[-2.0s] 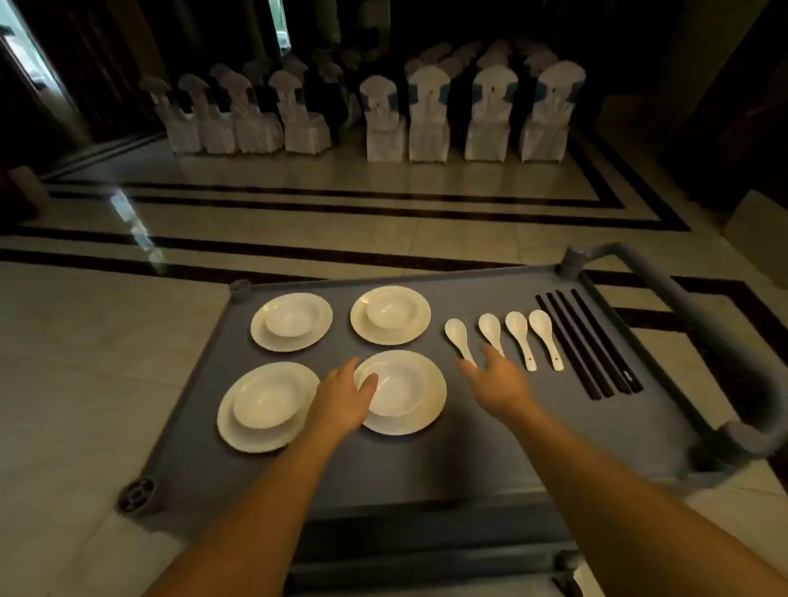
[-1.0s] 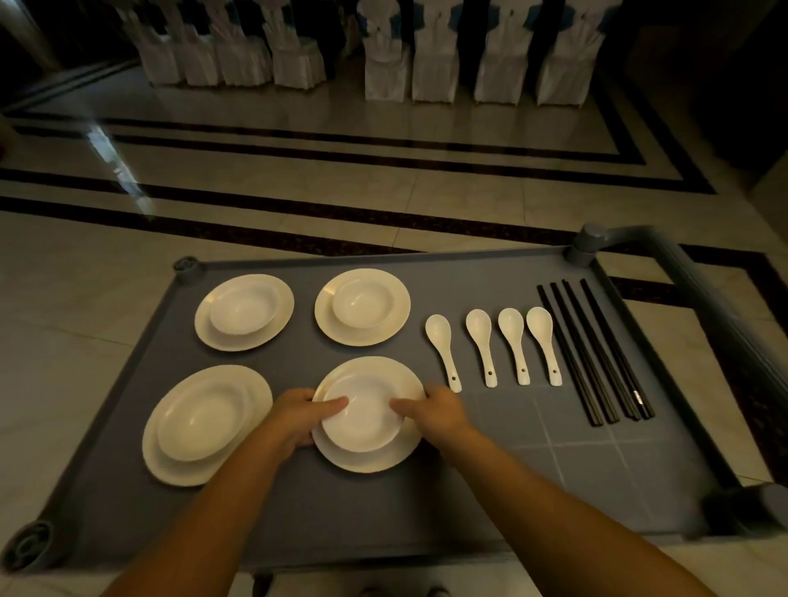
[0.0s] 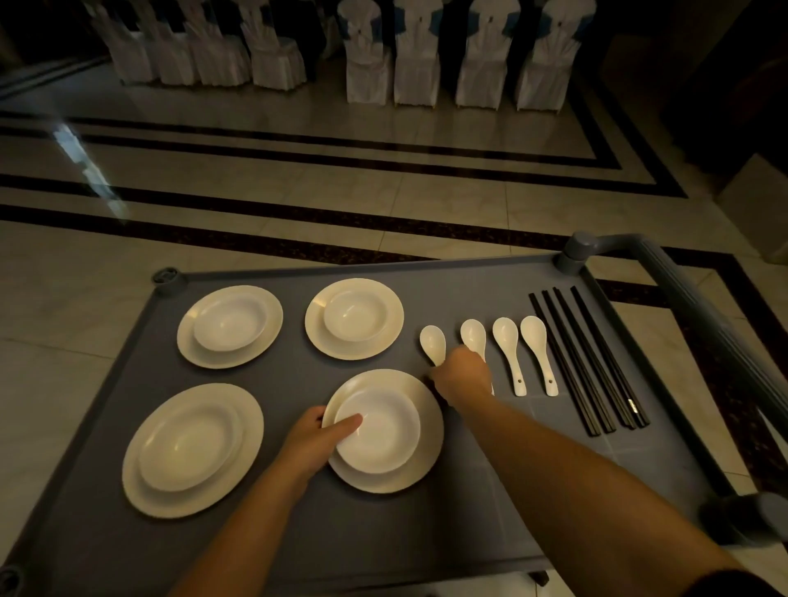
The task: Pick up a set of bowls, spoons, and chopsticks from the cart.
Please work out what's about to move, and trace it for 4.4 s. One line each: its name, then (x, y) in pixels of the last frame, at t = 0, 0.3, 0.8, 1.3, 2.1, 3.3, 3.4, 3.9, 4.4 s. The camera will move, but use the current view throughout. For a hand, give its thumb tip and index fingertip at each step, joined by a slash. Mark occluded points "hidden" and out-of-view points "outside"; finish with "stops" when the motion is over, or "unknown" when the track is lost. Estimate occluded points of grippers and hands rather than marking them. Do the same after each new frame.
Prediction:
white bowl on plate: (382, 431) (383, 431) (379, 429) (379, 430) (382, 430) (381, 431) (382, 431) (375, 423) (244, 530)
white ceramic spoon: (436, 351) (432, 346) (570, 336) (562, 360) (575, 338) (431, 383) (432, 383) (431, 363) (274, 414)
pair of black chopsticks: (564, 364) (564, 364) (564, 364) (559, 358) (591, 358) (439, 396) (439, 396) (436, 380) (292, 425)
left hand: (361, 414)/(345, 413) (360, 415)/(342, 410) (358, 418)/(341, 414) (351, 411)/(339, 412) (352, 410)/(342, 411) (357, 411)/(337, 413) (357, 414)/(339, 416) (350, 414)/(331, 400) (195, 547)/(175, 531)
right hand: (433, 371)/(447, 372) (440, 361)/(447, 365) (563, 351)/(560, 366) (567, 380)/(576, 387) (578, 361)/(590, 368) (398, 403)/(424, 402) (399, 403)/(423, 402) (395, 386)/(420, 388) (250, 467)/(274, 445)

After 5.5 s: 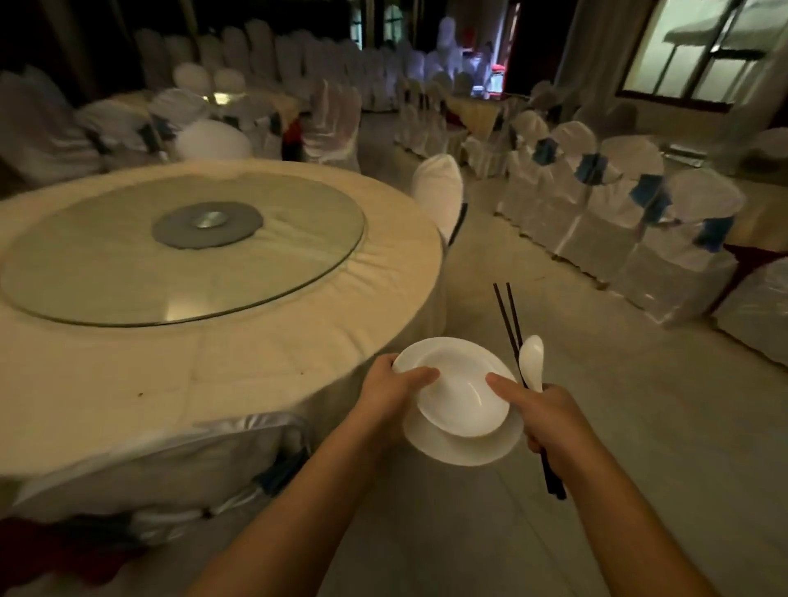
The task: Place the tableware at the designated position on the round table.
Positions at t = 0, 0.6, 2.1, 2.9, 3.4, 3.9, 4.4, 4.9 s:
white bowl on plate: (459, 396) (256, 398) (184, 366) (205, 378) stops
white ceramic spoon: (532, 366) (303, 336) (213, 320) (230, 334) (244, 329) (186, 345) (204, 352) (195, 367)
pair of black chopsticks: (531, 389) (324, 357) (253, 352) (263, 368) (276, 361) (216, 389) (183, 408) (186, 413)
left hand: (437, 366)/(413, 355) (214, 381)/(194, 383) (150, 351)/(150, 352) (173, 364)/(167, 373) (171, 357)/(151, 364) (178, 341)/(191, 342) (146, 366)/(153, 372) (147, 369)/(151, 372)
right hand: (493, 377)/(506, 392) (271, 361)/(293, 370) (190, 339)/(209, 350) (208, 351)/(224, 355) (232, 339)/(237, 351) (174, 364)/(181, 381) (210, 354)/(220, 353) (210, 368)/(209, 357)

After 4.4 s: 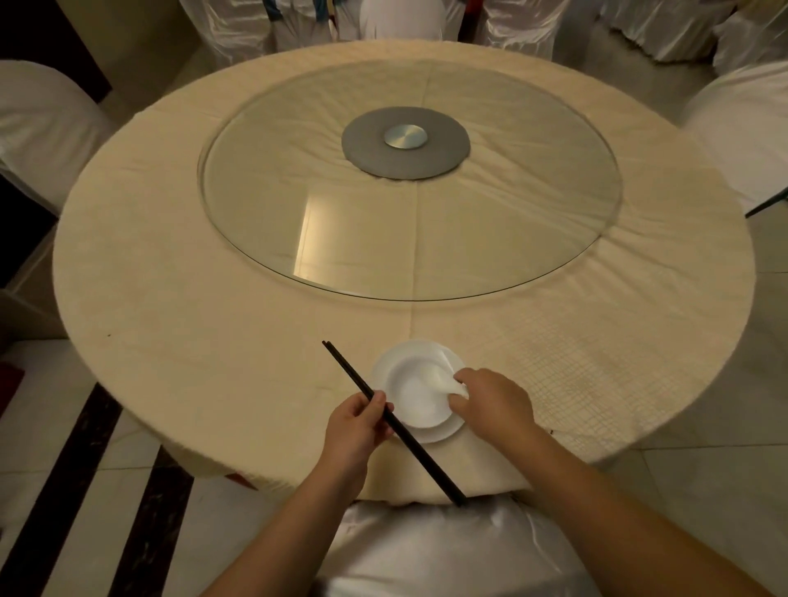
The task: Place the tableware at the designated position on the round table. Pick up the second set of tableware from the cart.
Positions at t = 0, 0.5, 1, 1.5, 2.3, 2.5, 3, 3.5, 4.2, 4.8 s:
white ceramic spoon: (446, 384) (423, 391) (442, 392) (442, 392) (442, 392) (442, 392) (442, 392) (442, 392) (442, 392) hidden
pair of black chopsticks: (393, 422) (399, 433) (447, 415) (505, 410) (450, 399) (451, 399) (452, 398) (453, 399) (453, 399) hidden
left hand: (381, 395)/(390, 407) (385, 403)/(392, 413) (438, 381)/(445, 391) (438, 366)/(447, 363) (382, 388)/(384, 388) (381, 392)/(388, 393) (378, 395)/(384, 398) (383, 342)/(374, 325) (546, 331)/(531, 268) unknown
right hand: (452, 390)/(458, 382) (442, 399)/(433, 373) (466, 441)/(472, 467) (502, 444)/(496, 460) (446, 432)/(455, 451) (446, 438)/(466, 449) (451, 451)/(465, 461) (500, 414)/(519, 438) (717, 431)/(787, 383) unknown

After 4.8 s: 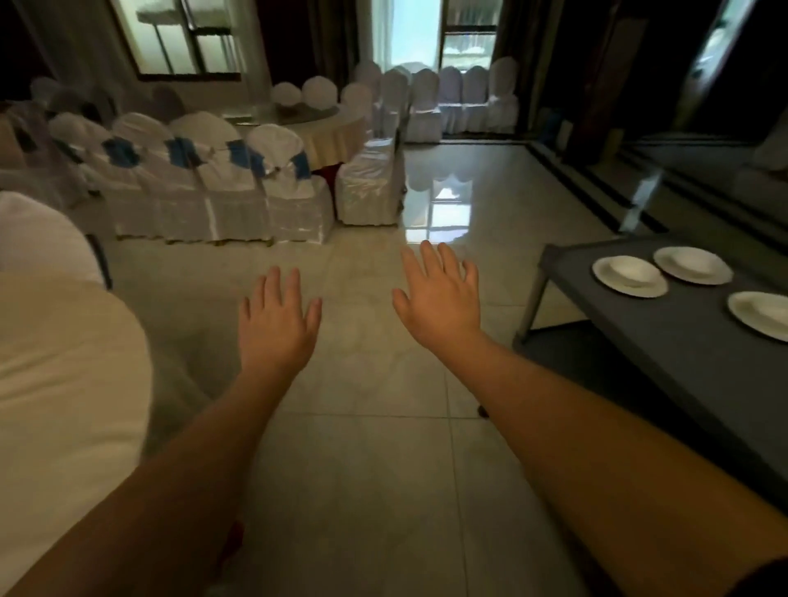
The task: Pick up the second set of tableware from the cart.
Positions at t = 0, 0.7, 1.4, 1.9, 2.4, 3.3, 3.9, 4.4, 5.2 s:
white bowl on plate: (766, 313) (766, 313) (766, 313) (766, 313) (777, 322) (753, 350) (750, 358) stops
left hand: (315, 302)/(289, 272) (627, 289)/(615, 265) (699, 282)/(700, 264) (763, 292)/(741, 279) (772, 300)/(739, 287) (741, 331)/(745, 328) (739, 336)/(739, 333) stops
right hand: (400, 287)/(409, 246) (725, 315)/(762, 292) (770, 326)/outside outside outside outside outside outside outside

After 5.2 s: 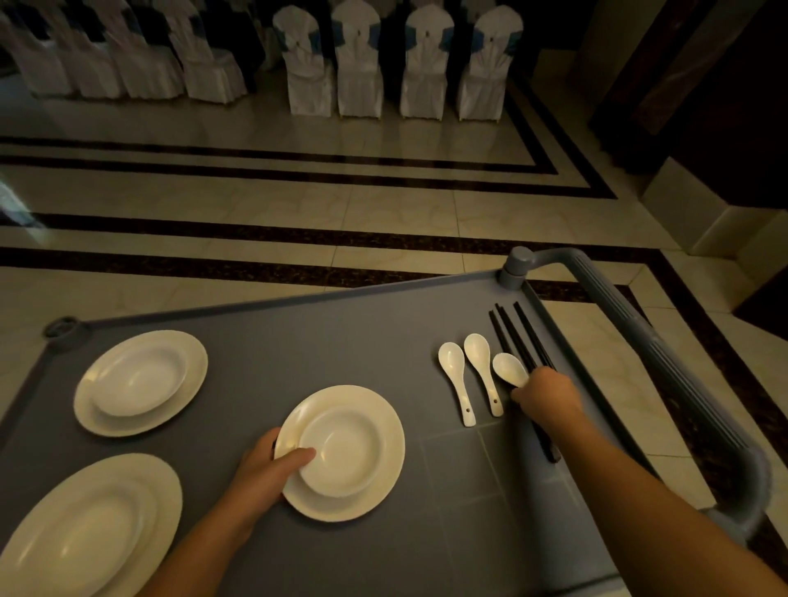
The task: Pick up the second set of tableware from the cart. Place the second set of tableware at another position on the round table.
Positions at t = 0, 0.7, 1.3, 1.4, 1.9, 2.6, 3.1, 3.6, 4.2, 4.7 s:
white bowl on plate: (340, 453) (341, 452) (341, 452) (343, 452) (294, 456) hidden hidden hidden hidden hidden
white ceramic spoon: (512, 372) (516, 344) (391, 409) (393, 407) (343, 392) hidden hidden hidden hidden hidden
pair of black chopsticks: (523, 384) (517, 373) (413, 436) (413, 436) (369, 427) hidden hidden hidden hidden hidden
left hand: (313, 453)/(303, 435) (313, 450)/(301, 432) (315, 448)/(304, 428) (317, 448)/(305, 429) (248, 461)/(223, 438) unknown
right hand: (519, 395)/(532, 390) (501, 377)/(499, 379) (365, 444)/(390, 433) (369, 441)/(387, 436) (310, 428)/(328, 418) unknown

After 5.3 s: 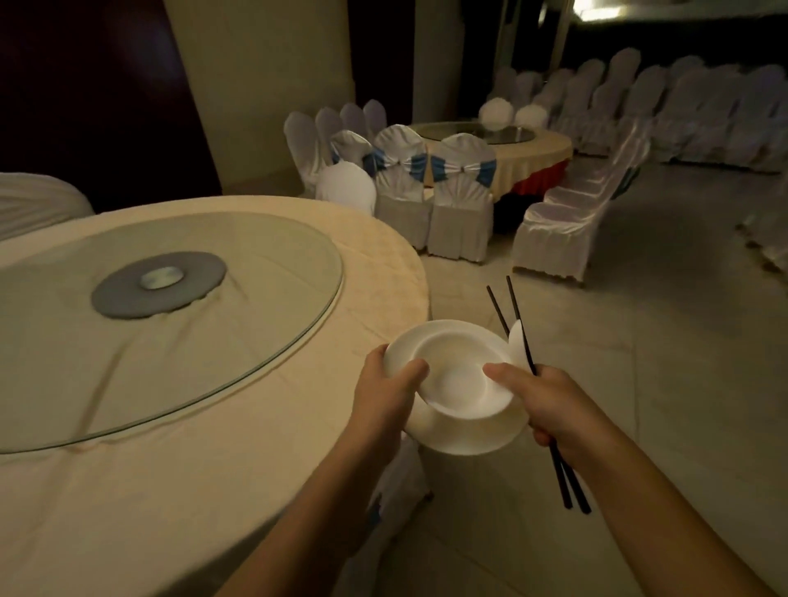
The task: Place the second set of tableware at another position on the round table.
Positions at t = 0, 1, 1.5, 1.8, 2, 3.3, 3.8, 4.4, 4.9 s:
white bowl on plate: (458, 383) (319, 355) (331, 382) (327, 384) (327, 379) (330, 368) stops
white ceramic spoon: (518, 347) (332, 322) (342, 352) (340, 353) (340, 341) (328, 364) (332, 371) stops
pair of black chopsticks: (538, 395) (352, 328) (357, 355) (353, 354) (351, 339) (359, 330) (358, 338) (373, 348) (367, 357)
left hand: (424, 362)/(402, 343) (302, 358)/(281, 360) (315, 384)/(285, 399) (307, 387)/(279, 403) (308, 383)/(278, 401) (307, 371)/(305, 379) (315, 385)/(291, 391) (388, 353)/(393, 372) (393, 364)/(398, 366)
right hand: (487, 365)/(494, 377) (328, 335)/(337, 344) (337, 364)/(346, 366) (331, 362)/(346, 361) (338, 352)/(350, 351) (347, 343)/(349, 348) (341, 344)/(346, 352) (364, 354)/(365, 362) (361, 363)/(361, 368)

